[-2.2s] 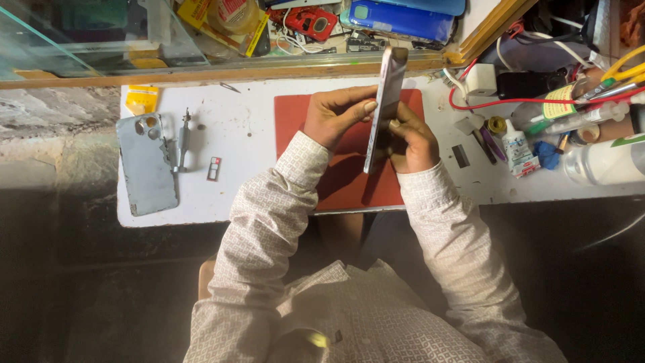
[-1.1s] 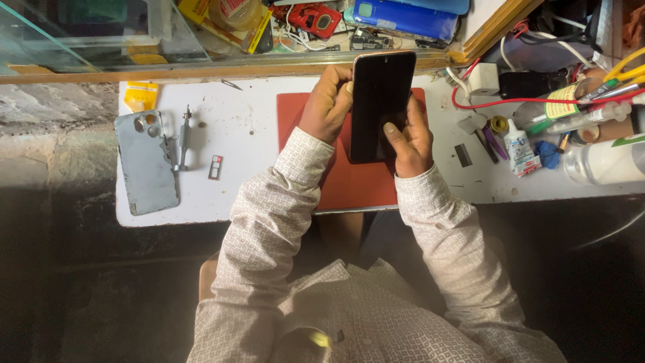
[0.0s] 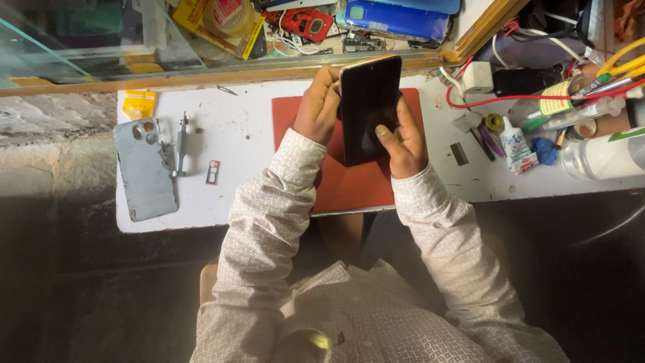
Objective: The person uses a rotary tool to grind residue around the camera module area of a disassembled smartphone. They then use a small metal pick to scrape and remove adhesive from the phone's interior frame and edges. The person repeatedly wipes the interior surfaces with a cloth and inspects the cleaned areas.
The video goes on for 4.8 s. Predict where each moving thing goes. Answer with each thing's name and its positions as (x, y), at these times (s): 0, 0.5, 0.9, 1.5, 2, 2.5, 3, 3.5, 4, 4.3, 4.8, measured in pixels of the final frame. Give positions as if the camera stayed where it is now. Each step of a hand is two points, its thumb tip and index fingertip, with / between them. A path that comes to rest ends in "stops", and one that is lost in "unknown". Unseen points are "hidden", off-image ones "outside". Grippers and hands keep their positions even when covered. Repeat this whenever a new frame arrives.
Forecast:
smartphone with back cover removed: (369, 109) (355, 129) (339, 125) (330, 124) stops
small metal razor blade: (459, 153) (459, 153) (459, 153) (454, 191) (443, 181) (431, 170) (399, 157) (455, 157) (407, 151) (414, 144) hidden
left hand: (336, 84)/(348, 85) (321, 88)/(349, 64) (292, 79)/(311, 74) (255, 83)/(301, 78) stops
right hand: (377, 128)/(391, 85) (375, 141)/(367, 105) (427, 146)/(436, 127) (449, 208)/(453, 194) (430, 168)/(412, 150) (437, 173)/(430, 165) (400, 160)/(402, 154) (439, 154)/(439, 151) (402, 154)/(408, 150) (407, 146)/(410, 140) (403, 155)/(408, 147)

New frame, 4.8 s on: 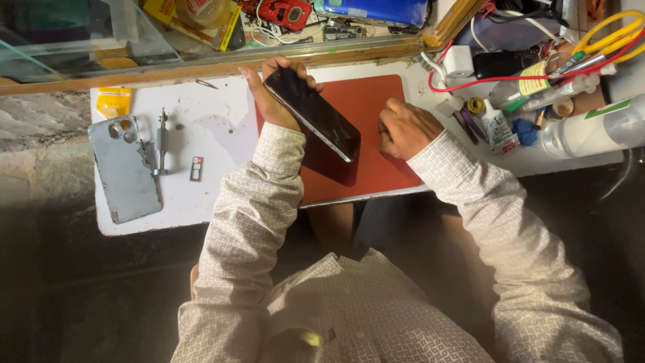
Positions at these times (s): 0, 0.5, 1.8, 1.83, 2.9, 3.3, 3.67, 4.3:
smartphone with back cover removed: (312, 114) (315, 113) (305, 102) (305, 102) (304, 104) (308, 107) (310, 108) (316, 116)
small metal razor blade: hidden hidden (287, 90) (287, 90) hidden hidden hidden (307, 113)
left hand: (237, 71)/(283, 65) (238, 72)/(285, 65) (249, 71)/(287, 68) stops
right hand: (389, 143)/(393, 134) (388, 142)/(381, 130) (297, 95)/(296, 81) (297, 95)/(296, 81) (302, 103)/(295, 92) (307, 105)/(299, 92) (314, 109)/(305, 99) (316, 116)/(308, 104)

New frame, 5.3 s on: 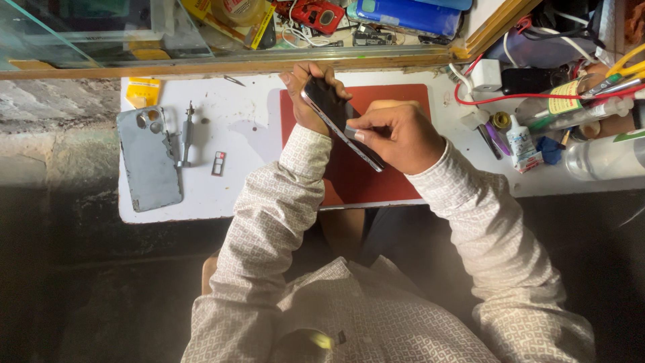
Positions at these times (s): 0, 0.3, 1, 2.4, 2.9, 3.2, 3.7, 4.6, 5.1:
smartphone with back cover removed: (341, 123) (340, 120) (357, 103) (358, 100) (361, 103) (362, 100) (357, 97) (394, 94) (402, 99)
small metal razor blade: (351, 132) hidden hidden (393, 123) (403, 141) (404, 138) (411, 131) hidden hidden
left hand: (278, 77)/(316, 76) (277, 76)/(312, 75) (358, 85)/(318, 41) (359, 87)/(322, 43) (368, 90)/(328, 37) (370, 89)/(332, 40) (356, 82)/(321, 53) (346, 68)/(343, 68) (372, 91)/(376, 86)
right hand: (358, 134)/(351, 126) (358, 134)/(350, 127) (379, 117)/(376, 104) (400, 129)/(396, 121) (411, 145)/(403, 135) (414, 139)/(406, 130) (421, 136)/(419, 124) (423, 95)/(428, 110) (427, 79)/(431, 98)

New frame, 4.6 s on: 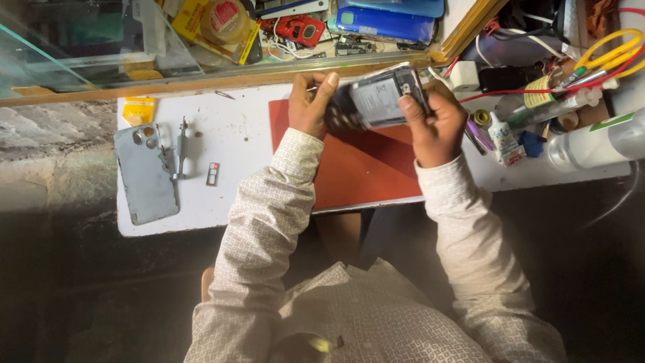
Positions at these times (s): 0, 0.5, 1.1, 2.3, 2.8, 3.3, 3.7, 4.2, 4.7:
smartphone with back cover removed: (376, 99) (383, 103) (381, 101) (365, 121) (363, 121) (363, 122) (363, 121) (361, 119) (358, 120)
left hand: (330, 77)/(327, 78) (356, 97)/(359, 92) (356, 97)/(357, 93) (330, 82)/(338, 74) (328, 81)/(333, 78) (328, 84)/(329, 84) (330, 83)/(333, 77) (323, 80)/(323, 66) (326, 79)/(325, 69)
right hand: (401, 98)/(408, 111) (404, 82)/(410, 100) (398, 77)/(405, 93) (359, 98)/(355, 90) (354, 97)/(352, 86) (354, 100)/(352, 90) (355, 100)/(355, 88) (356, 107)/(355, 98) (353, 107)/(356, 100)

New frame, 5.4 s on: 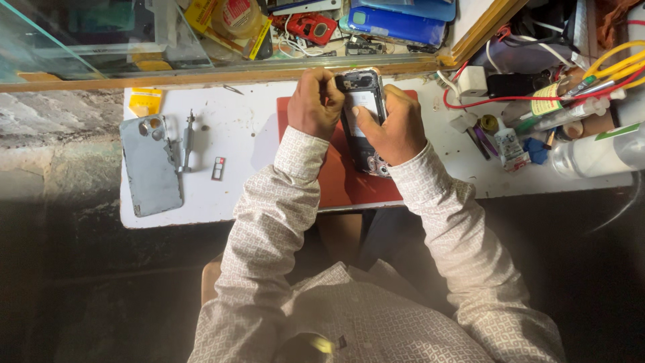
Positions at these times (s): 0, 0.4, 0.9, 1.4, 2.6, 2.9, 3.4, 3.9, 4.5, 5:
smartphone with back cover removed: (365, 122) (365, 122) (367, 119) (369, 121) (367, 122) (371, 122) (388, 127) stops
left hand: (334, 83)/(329, 76) (334, 81)/(334, 82) (326, 79)/(328, 79) (340, 81)/(343, 64) (337, 80)/(338, 66) (339, 84)/(340, 67) (361, 94)/(349, 94) (354, 98)/(346, 98) (350, 93)/(343, 90) (354, 97)/(353, 88)
right hand: (360, 111)/(366, 101) (361, 110)/(368, 102) (365, 104)/(369, 95) (363, 108)/(364, 95) (364, 111)/(368, 98) (366, 106)/(372, 100) (378, 113)/(387, 108) (379, 113)/(394, 112) (379, 115)/(389, 109) (381, 115)/(393, 115)

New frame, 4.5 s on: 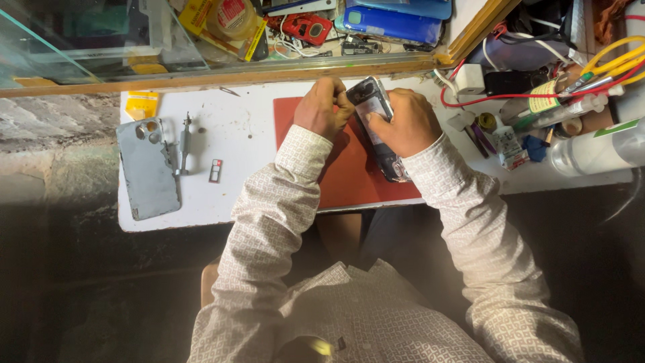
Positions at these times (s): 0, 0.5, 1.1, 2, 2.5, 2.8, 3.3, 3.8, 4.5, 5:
left hand: (346, 94)/(338, 91) (349, 98)/(349, 89) (351, 105)/(345, 102) (345, 102)/(338, 103) (339, 101)/(334, 101) (323, 90)/(321, 88) (348, 100)/(349, 91) (344, 99)/(339, 101) (347, 96)/(351, 89) (348, 99)/(349, 88)
right hand: (374, 115)/(385, 110) (376, 116)/(389, 115) (369, 117)/(378, 112) (367, 117)/(380, 114) (364, 119)/(382, 115) (370, 116)/(381, 111) (371, 118)/(382, 113) (364, 117)/(371, 110) (370, 120)/(381, 116) (370, 119)/(386, 118)

